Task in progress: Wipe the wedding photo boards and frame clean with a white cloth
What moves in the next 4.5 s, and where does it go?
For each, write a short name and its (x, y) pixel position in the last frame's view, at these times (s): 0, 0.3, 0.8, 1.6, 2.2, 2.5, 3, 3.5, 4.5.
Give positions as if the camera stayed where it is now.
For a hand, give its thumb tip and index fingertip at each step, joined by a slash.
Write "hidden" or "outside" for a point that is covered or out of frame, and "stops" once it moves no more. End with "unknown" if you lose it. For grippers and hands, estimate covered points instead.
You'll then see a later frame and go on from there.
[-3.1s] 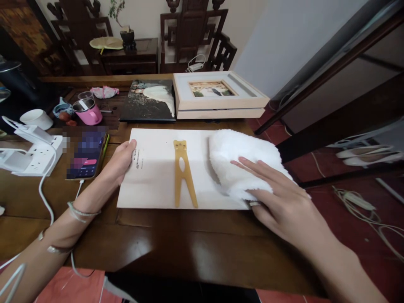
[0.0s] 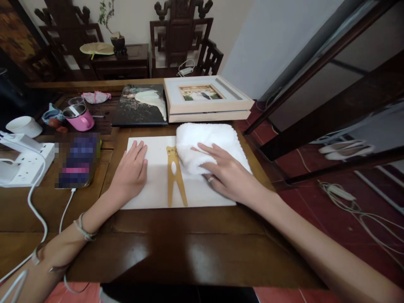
white fluffy cloth: (210, 148) (223, 191) (208, 144) (208, 145) (215, 176) (208, 145) (197, 180) (194, 174) (201, 211)
white photo board with yellow stand: (174, 171) (174, 170) (175, 169) (177, 173) (173, 166) (178, 172) (179, 166) stops
right hand: (209, 173)/(197, 175) (234, 222)/(223, 237) (202, 165)/(195, 166) (203, 165)/(196, 166) (223, 202)/(211, 210) (193, 163)/(184, 160) (199, 213)/(184, 215) (183, 205)/(169, 201) (195, 261)/(178, 258)

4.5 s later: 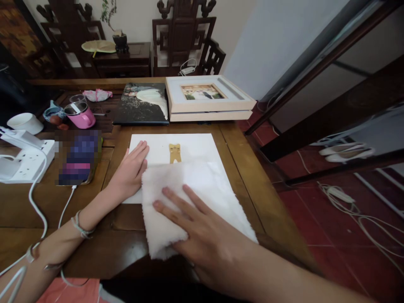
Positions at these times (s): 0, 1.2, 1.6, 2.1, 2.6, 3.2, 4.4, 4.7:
white fluffy cloth: (191, 205) (184, 152) (160, 138) (212, 154) (203, 157) (206, 174) (211, 194) (200, 153)
white photo board with yellow stand: (175, 162) (172, 173) (174, 173) (171, 168) (168, 167) (168, 163) (167, 161) (169, 168)
left hand: (146, 161)/(151, 148) (144, 161)/(148, 150) (146, 162)/(154, 152) (142, 161)/(147, 149) (140, 161)/(144, 149) (140, 157)/(147, 145) (139, 155)/(144, 145) (141, 162)/(144, 150)
right hand: (183, 251)/(168, 248) (185, 175)/(172, 174) (146, 147)/(143, 151) (211, 176)/(208, 180) (207, 178)/(201, 182) (216, 203)/(205, 210) (229, 225)/(219, 236) (202, 172)/(204, 179)

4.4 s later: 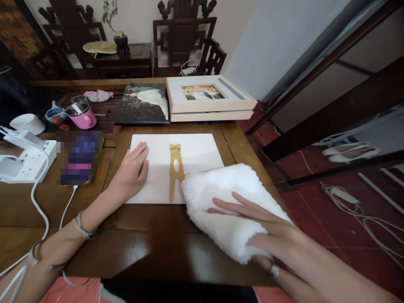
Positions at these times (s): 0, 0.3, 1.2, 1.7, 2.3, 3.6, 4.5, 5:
white fluffy cloth: (231, 207) (215, 161) (223, 184) (217, 153) (216, 167) (217, 153) (210, 150) (202, 206)
white photo board with yellow stand: (177, 167) (179, 174) (180, 171) (181, 175) (179, 175) (181, 177) (176, 171) (178, 161)
left hand: (147, 161)/(152, 149) (149, 168)/(152, 155) (150, 164)/(154, 152) (151, 168)/(155, 155) (149, 167)/(152, 154) (149, 169)/(153, 156) (147, 167)/(147, 153) (149, 160)/(150, 147)
right hand: (255, 245)/(245, 258) (218, 181)/(220, 189) (233, 214)/(223, 221) (209, 178)/(202, 179) (221, 192)/(215, 199) (207, 176)/(200, 175) (198, 169)/(189, 169) (211, 244)/(205, 261)

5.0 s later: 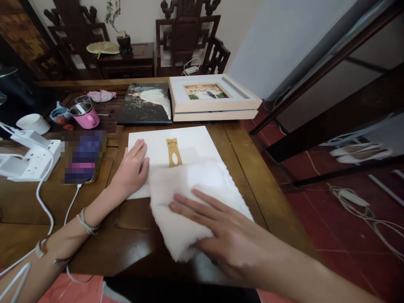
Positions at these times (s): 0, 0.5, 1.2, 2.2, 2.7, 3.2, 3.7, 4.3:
white fluffy cloth: (196, 204) (195, 169) (186, 153) (189, 182) (184, 147) (204, 144) (221, 173) (214, 162)
white photo board with yellow stand: (175, 160) (177, 164) (176, 178) (174, 154) (178, 174) (174, 169) (174, 167) (173, 165)
left hand: (147, 158)/(149, 146) (148, 162)/(150, 148) (149, 164)/(151, 151) (144, 162)/(151, 146) (149, 165)/(153, 151) (144, 166)/(146, 152) unknown
right hand: (202, 239)/(196, 255) (189, 198)/(181, 201) (188, 176)/(168, 171) (183, 214)/(179, 222) (187, 169)/(161, 161) (216, 166)/(192, 158) (234, 209)/(212, 210) (220, 192)/(199, 185)

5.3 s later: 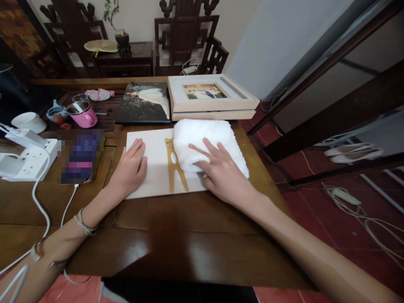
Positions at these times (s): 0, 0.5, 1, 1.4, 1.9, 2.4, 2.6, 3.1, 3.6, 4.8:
white fluffy cloth: (208, 146) (209, 152) (211, 163) (207, 149) (204, 162) (203, 153) (200, 161) (199, 153) (189, 156) (184, 154)
right hand: (211, 173)/(193, 169) (211, 178)/(193, 175) (219, 192)/(199, 194) (210, 177)/(190, 174) (212, 189)/(194, 193) (209, 185)/(193, 187) (212, 193)/(198, 198) (201, 183)/(183, 179) (199, 182)/(180, 184) (181, 184)/(167, 182)

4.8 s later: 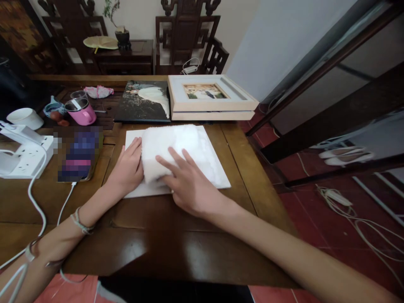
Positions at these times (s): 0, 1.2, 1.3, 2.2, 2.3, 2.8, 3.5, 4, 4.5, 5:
white fluffy cloth: (178, 155) (184, 146) (186, 141) (190, 143) (193, 147) (200, 145) (210, 136) (209, 165) (208, 163) (208, 149)
white photo board with yellow stand: (171, 159) (168, 172) (170, 169) (169, 169) (168, 164) (169, 161) stops
left hand: (144, 159)/(149, 143) (140, 160)/(144, 145) (141, 161)/(145, 146) (140, 159)/(142, 145) (140, 157)/(143, 144) (141, 158)/(146, 145) (138, 159)/(143, 146) stops
right hand: (174, 186)/(160, 183) (187, 171)/(167, 166) (187, 166)/(167, 159) (192, 170)/(176, 166) (192, 178)/(179, 174) (200, 172)/(185, 169) (212, 161)/(197, 157) (217, 198)/(201, 201) (212, 195)/(198, 199) (201, 178)/(191, 175)

